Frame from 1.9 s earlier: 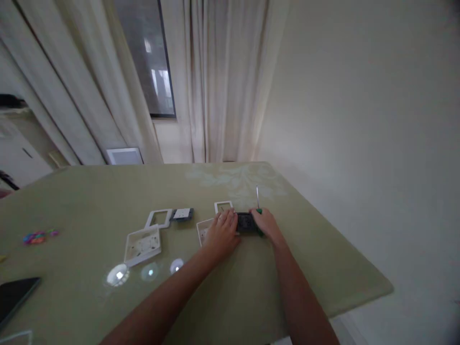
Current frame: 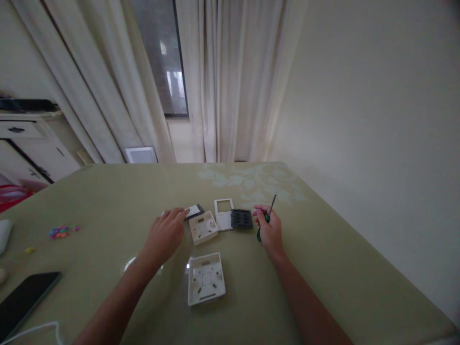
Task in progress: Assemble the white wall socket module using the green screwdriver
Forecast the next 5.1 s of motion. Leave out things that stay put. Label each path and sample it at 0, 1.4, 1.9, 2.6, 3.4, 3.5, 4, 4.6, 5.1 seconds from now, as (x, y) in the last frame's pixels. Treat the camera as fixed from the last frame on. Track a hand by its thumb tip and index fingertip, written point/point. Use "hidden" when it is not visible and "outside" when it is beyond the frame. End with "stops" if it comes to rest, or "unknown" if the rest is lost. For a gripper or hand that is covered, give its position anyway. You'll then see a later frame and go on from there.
green-handled screwdriver: (267, 217) (233, 248) (228, 259) (230, 251) (230, 257) (230, 259) (229, 261) (228, 264) (222, 255)
white socket module with dark rim: (193, 211) (216, 254) (212, 267) (212, 265) (210, 267) (209, 269) (207, 270) stops
white plastic back box: (206, 279) (206, 279) (195, 269) (225, 263) (193, 271) (192, 272) (188, 275) stops
left hand: (180, 222)/(189, 212) (194, 268)/(201, 248) (196, 292)/(207, 247) (199, 288)/(209, 248) (174, 232)/(173, 231) (165, 228)/(167, 224) (157, 231)/(169, 228) (166, 224)/(170, 226) (186, 263)/(188, 267)
right hand: (256, 206)/(255, 208) (216, 282)/(214, 242) (218, 302)/(207, 250) (223, 296)/(212, 247) (222, 298)/(210, 248) (221, 300)/(209, 249) (219, 303)/(207, 251) (215, 305)/(206, 252) (213, 301)/(208, 253)

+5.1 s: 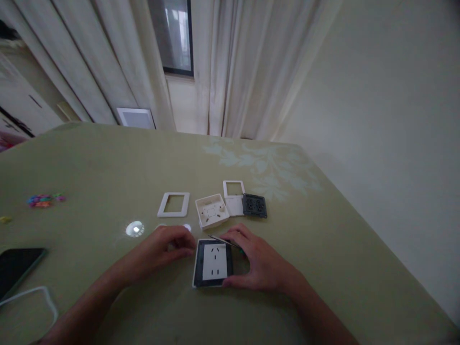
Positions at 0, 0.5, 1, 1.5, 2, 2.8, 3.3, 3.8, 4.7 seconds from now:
green-handled screwdriver: (233, 245) (233, 250) (233, 250) (234, 257) (235, 258) (238, 258) (236, 255) (235, 255) (232, 254)
white socket module with dark rim: (214, 262) (214, 264) (216, 267) (218, 269) stops
left hand: (193, 250)/(194, 253) (195, 261)/(194, 263) (196, 266)/(194, 269) (199, 261)/(210, 253) (200, 257)/(209, 250) (198, 255)/(207, 256) (196, 249)/(198, 251) (208, 268)/(210, 272) (206, 278)/(209, 286)
right hand: (223, 294)/(218, 241) (223, 296)/(218, 244) (225, 298)/(219, 246) (228, 305)/(219, 248) (228, 306)/(221, 248) (233, 299)/(220, 249) stops

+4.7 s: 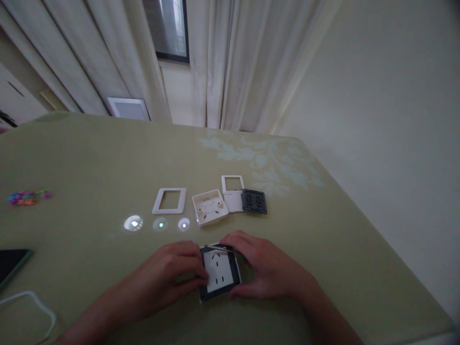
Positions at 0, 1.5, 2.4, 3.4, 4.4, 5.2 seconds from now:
green-handled screwdriver: (231, 251) (229, 252) (229, 252) (228, 248) (241, 200) (225, 228)
left hand: (204, 277)/(207, 285) (198, 273)/(196, 277) (199, 273)/(197, 275) (195, 270)/(197, 268) (212, 285)/(221, 236) (217, 288)/(226, 238)
right hand: (232, 297)/(220, 249) (229, 302)/(219, 252) (231, 298)/(221, 250) (228, 307)/(221, 250) (243, 200)/(238, 186) (216, 211)/(224, 212)

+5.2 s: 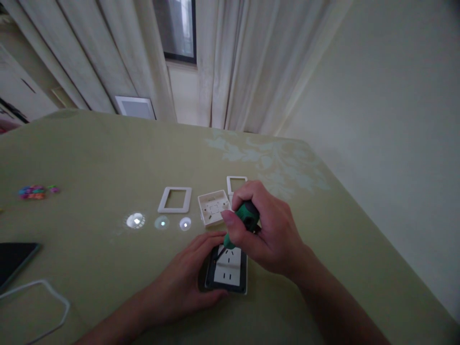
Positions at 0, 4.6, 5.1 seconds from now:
green-handled screwdriver: (236, 230) (217, 252) (221, 252)
left hand: (221, 290)/(232, 240) (222, 286)/(232, 250) (219, 280)/(227, 243)
right hand: (226, 212)/(234, 213) (212, 261)/(199, 231) (215, 255)/(201, 229)

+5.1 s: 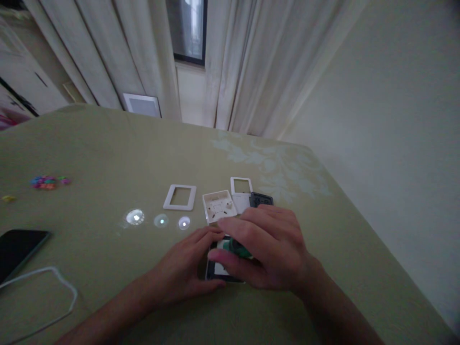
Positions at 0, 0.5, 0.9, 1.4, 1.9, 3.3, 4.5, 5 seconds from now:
green-handled screwdriver: (231, 246) (238, 248) (231, 235) (238, 241) (241, 238) (228, 239) (230, 238) (225, 240)
white socket module with dark rim: (221, 265) (223, 263) (225, 259) (226, 262) (226, 260) stops
right hand: (225, 249)/(212, 224) (227, 244)/(215, 219) (224, 248)/(213, 213) (223, 244)/(220, 213) (224, 240)/(222, 214) (228, 254)/(202, 219) (231, 257)/(210, 211) (223, 254)/(205, 221)

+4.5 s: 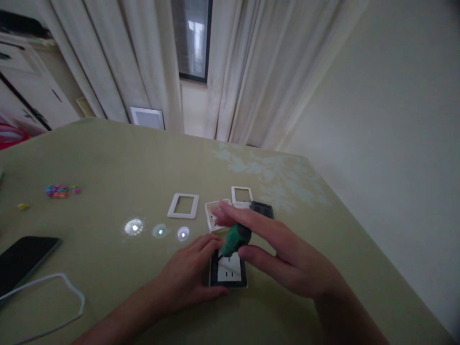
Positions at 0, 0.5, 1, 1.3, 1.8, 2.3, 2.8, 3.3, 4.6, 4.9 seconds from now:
green-handled screwdriver: (233, 241) (229, 242) (251, 250) (288, 239) (287, 244) (281, 247) (275, 250) (275, 244) stops
white socket module with dark rim: (229, 266) (229, 265) (229, 261) (228, 266) (228, 266) (228, 266) (228, 266) (228, 266) (239, 270) (238, 271)
left hand: (220, 288)/(230, 249) (221, 286)/(230, 249) (222, 285)/(229, 245) (201, 220)/(201, 218) (177, 199)/(177, 201) (183, 198)/(179, 196) (179, 196)/(179, 198) (225, 242)/(229, 245) (246, 263)/(245, 266) (246, 263)/(244, 265)
right hand: (233, 259)/(216, 216) (226, 256)/(211, 225) (249, 253)/(256, 227) (304, 214)/(297, 216) (297, 218)/(291, 223) (290, 219)/(284, 224) (284, 221)/(280, 226) (284, 218)/(281, 224) stops

